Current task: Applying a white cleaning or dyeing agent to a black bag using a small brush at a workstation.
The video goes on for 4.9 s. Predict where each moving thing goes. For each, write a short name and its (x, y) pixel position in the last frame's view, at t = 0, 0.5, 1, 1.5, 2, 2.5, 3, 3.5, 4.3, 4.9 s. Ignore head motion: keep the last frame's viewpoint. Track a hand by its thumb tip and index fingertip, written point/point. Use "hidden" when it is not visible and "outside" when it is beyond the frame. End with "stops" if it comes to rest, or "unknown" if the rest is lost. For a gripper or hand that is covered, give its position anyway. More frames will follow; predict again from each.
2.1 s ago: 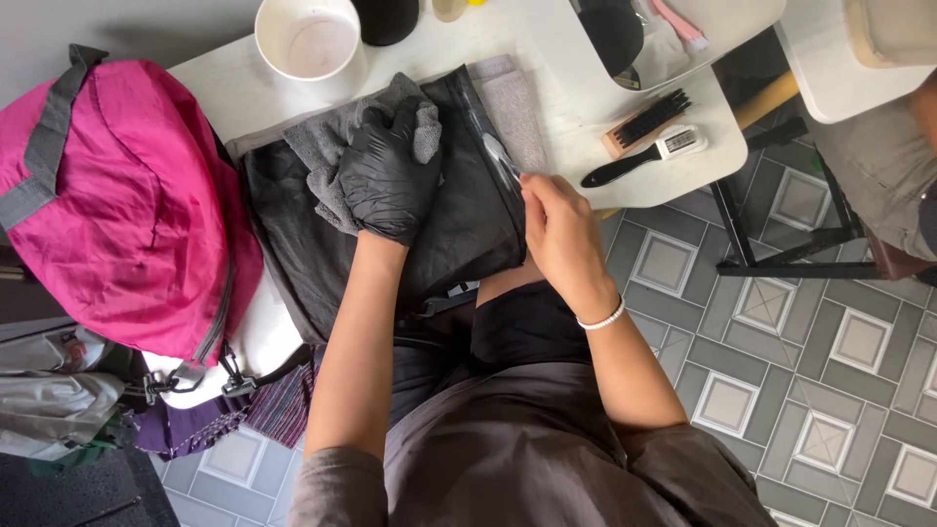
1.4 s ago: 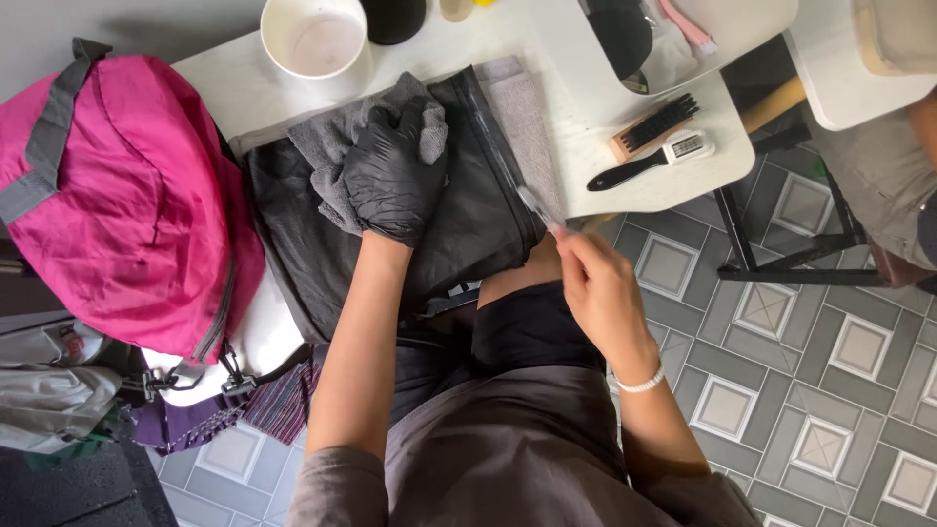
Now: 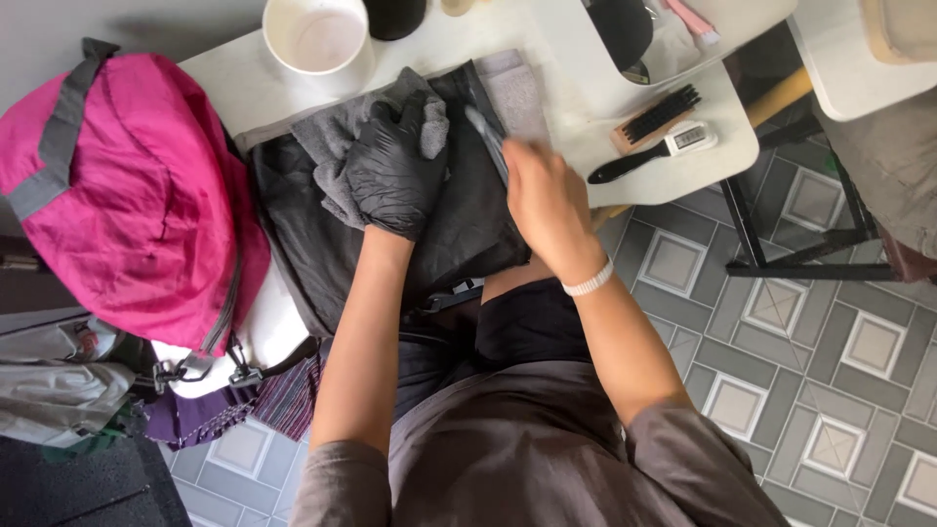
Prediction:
dark gray microfiber cloth: (348, 138) (348, 139) (456, 184) (394, 105) (469, 182) (391, 116) (342, 173) (339, 174) (282, 209) (279, 207)
clear toothbrush with white bristles: (493, 139) (528, 216) (559, 195) (561, 193) (557, 197) (559, 195) (482, 217) (463, 196) (460, 188) (451, 165)
left hand: (438, 113)/(416, 96) (439, 115)/(418, 95) (550, 223)/(535, 170) (462, 84)/(448, 64) (560, 186)/(521, 187) (464, 104)/(451, 87) (400, 216)/(384, 160) (399, 227)/(378, 161) (329, 224)/(294, 190) (316, 218)/(288, 186)
right hand: (519, 158)/(523, 184) (543, 245)/(543, 242) (539, 234)/(552, 224) (530, 225)/(563, 226) (531, 232)/(560, 226) (527, 226)/(563, 225) (507, 240)/(492, 222) (483, 213)/(473, 203) (473, 213)/(470, 206) (470, 184)/(462, 178)

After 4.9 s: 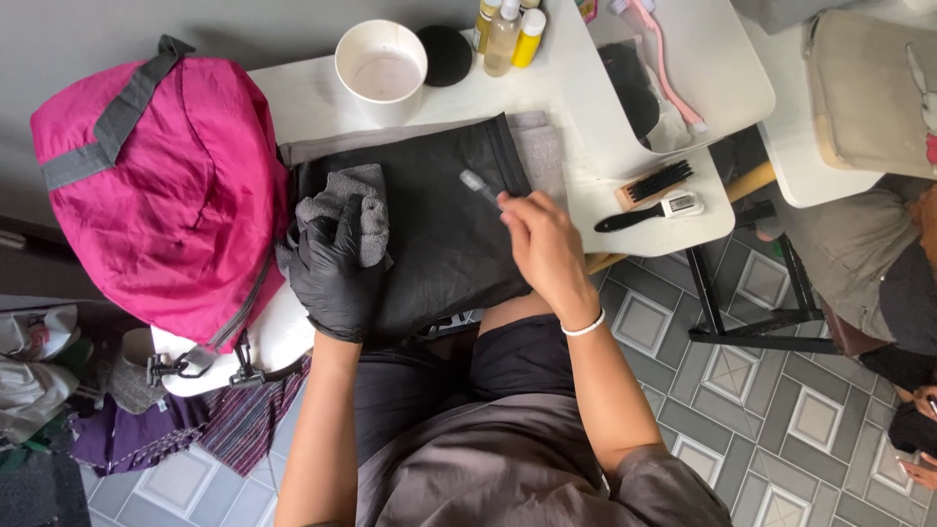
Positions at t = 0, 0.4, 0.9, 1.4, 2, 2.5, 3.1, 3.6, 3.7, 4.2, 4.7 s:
black bag with gray trim: (422, 227) (422, 227) (422, 227) (422, 227) (422, 227) (422, 227) (425, 230) (428, 237) (426, 239) (431, 260) (454, 295)
dark gray microfiber cloth: (343, 208) (337, 210) (350, 208) (442, 207) (329, 285) (320, 285) (173, 220) (166, 245) stops
clear toothbrush with white bristles: (490, 195) (506, 199) (561, 231) (550, 215) (536, 222) (561, 260) (559, 255) (561, 260) (563, 263) (555, 289) (601, 285)
left hand: (370, 223)/(354, 190) (360, 217)/(346, 189) (374, 208)/(361, 190) (482, 188)/(463, 174) (369, 278)/(350, 282) (359, 298)/(343, 272) (254, 233)/(141, 194) (220, 336)/(210, 325) (305, 331)/(284, 324) (350, 353)/(332, 335) (400, 422)/(348, 351)
right hand: (506, 213)/(497, 207) (522, 217)/(514, 204) (573, 255)/(565, 240) (556, 241)/(553, 226) (545, 245)/(541, 226) (505, 293)/(558, 265) (526, 283)/(560, 268) (534, 284)/(560, 300) (537, 288)/(548, 285) (535, 294)/(531, 287) (583, 298)/(592, 279)

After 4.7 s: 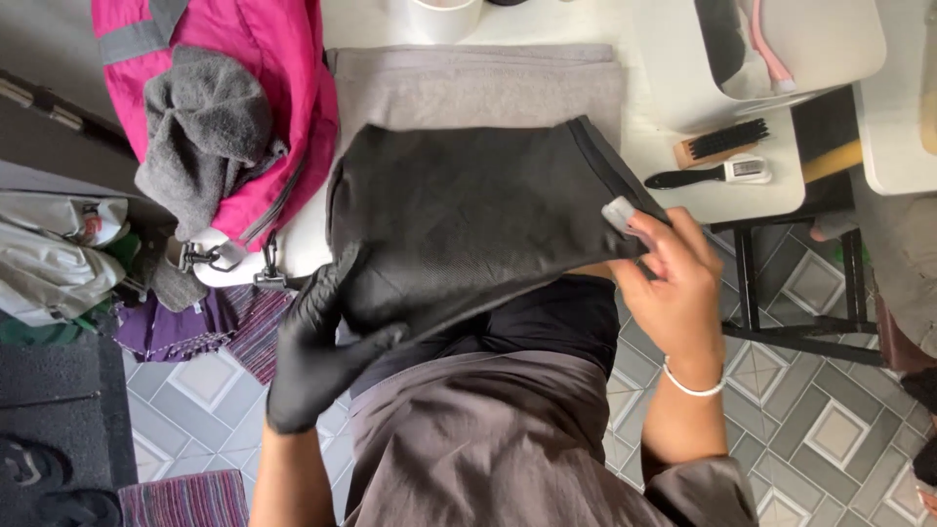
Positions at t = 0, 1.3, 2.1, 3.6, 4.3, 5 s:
black bag with gray trim: (480, 217) (473, 199) (451, 201) (470, 218) stops
clear toothbrush with white bristles: (638, 231) (562, 56) outside (390, 160) (384, 149) (414, 165)
left hand: (407, 336)/(365, 255) (397, 161)/(354, 122) (350, 160)/(340, 124) (339, 148)/(351, 134) (348, 155)/(354, 145) (345, 154)/(353, 145)
right hand: (616, 243)/(630, 223) (569, 85)/(570, 71) outside (418, 156)/(406, 160) (412, 153)/(408, 164) (437, 158)/(438, 171)

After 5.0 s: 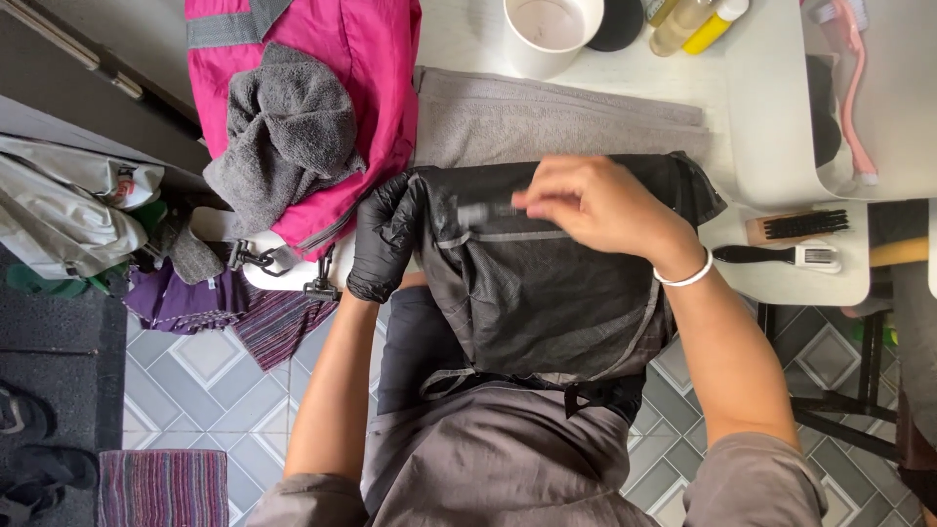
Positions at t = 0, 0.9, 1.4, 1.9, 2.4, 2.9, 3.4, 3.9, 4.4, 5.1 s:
clear toothbrush with white bristles: (501, 208) (560, 17) (587, 71) (467, 196) (474, 229) (496, 198) (511, 211) (571, 17) (588, 15) (522, 189)
left hand: (423, 180)/(431, 170) (418, 182)/(434, 189) (413, 183)/(432, 171) (422, 181)/(433, 174) (423, 179)/(436, 178) (421, 179)/(431, 178) (423, 179)/(432, 180) (415, 185)/(431, 178) (411, 183)/(429, 171) (420, 177)/(433, 178)
right hand: (527, 205)/(525, 218) (592, 14)/(580, 25) (594, 67)/(576, 68) (496, 190)/(488, 199) (504, 221)/(503, 234) (525, 199)/(519, 206) (537, 209)/(536, 218) (599, 16)/(591, 25) (623, 17)/(603, 28) (549, 190)/(540, 198)

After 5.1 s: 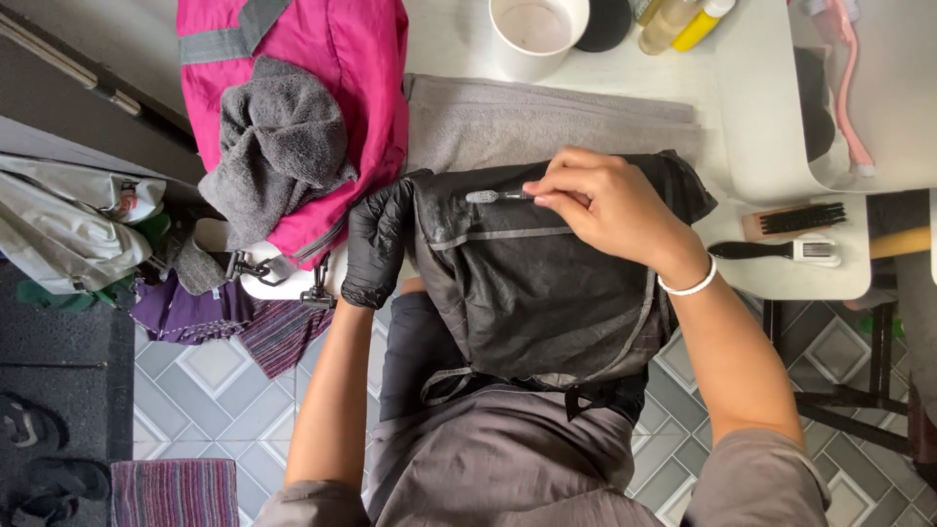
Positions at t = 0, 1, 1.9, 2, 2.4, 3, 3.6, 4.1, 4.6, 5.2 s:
clear toothbrush with white bristles: (511, 195) (520, 216) (499, 225) (498, 201) (485, 203) (461, 221) (447, 230) (542, 22) (540, 107) (525, 231)
left hand: (411, 186)/(424, 187) (434, 220)/(432, 187) (425, 225)/(424, 192) (425, 223)/(426, 190) (429, 221)/(426, 196) (413, 203)/(419, 188) (413, 184)/(425, 174) (401, 194)/(426, 172) (402, 195)/(425, 173) (422, 189)/(427, 180)
right hand: (538, 195)/(530, 202) (545, 218)/(544, 225) (524, 221)/(520, 230) (525, 203)/(521, 215) (508, 205)/(504, 215) (491, 217)/(489, 227) (474, 227)/(481, 239) (570, 20)/(565, 29) (569, 116)/(556, 112) (554, 229)/(553, 242)

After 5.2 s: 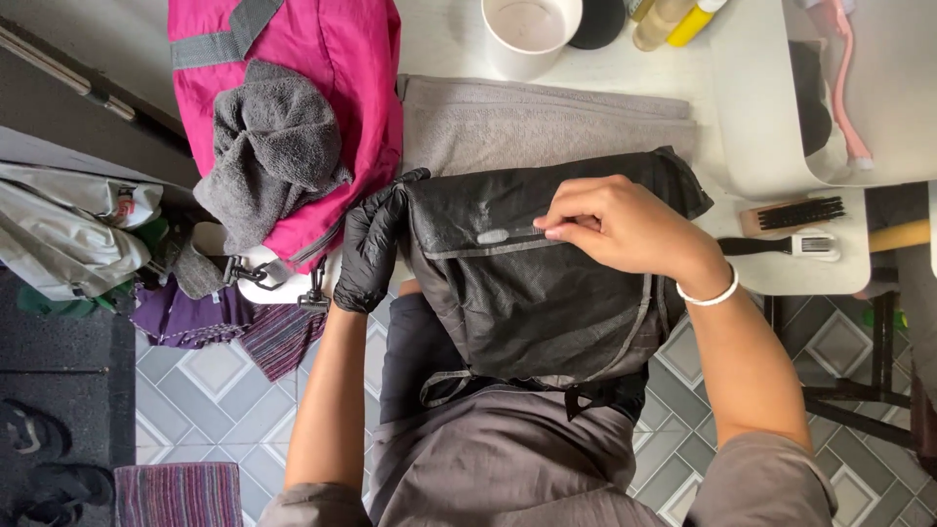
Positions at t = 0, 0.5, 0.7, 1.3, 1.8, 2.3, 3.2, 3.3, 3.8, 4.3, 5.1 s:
dark gray microfiber cloth: (269, 148) (269, 148) (269, 148) (269, 148) (269, 148) (269, 148) (269, 148) (269, 148) (269, 148) (269, 148) (199, 92)
clear toothbrush with white bristles: (523, 231) (531, 216) (534, 215) (543, 222) (535, 229) (516, 221) (493, 265) (493, 204) (495, 238) (481, 241) (558, 155)
left hand: (419, 191)/(425, 182) (422, 188)/(428, 179) (420, 187)/(430, 179) (416, 187)/(428, 181) (420, 186)/(431, 177) (417, 183)/(430, 180) (417, 186)/(427, 182) (414, 187)/(424, 182) (417, 189)/(427, 182) (413, 185)/(426, 184) (262, 120)/(202, 81)
right hand: (552, 230)/(552, 242) (557, 218)/(557, 228) (559, 216)/(558, 229) (562, 223)/(567, 229) (559, 228)/(560, 238) (539, 221)/(542, 231) (519, 261)/(517, 272) (524, 213)/(516, 218) (521, 236)/(520, 246) (503, 240)/(501, 245) (553, 191)/(565, 172)

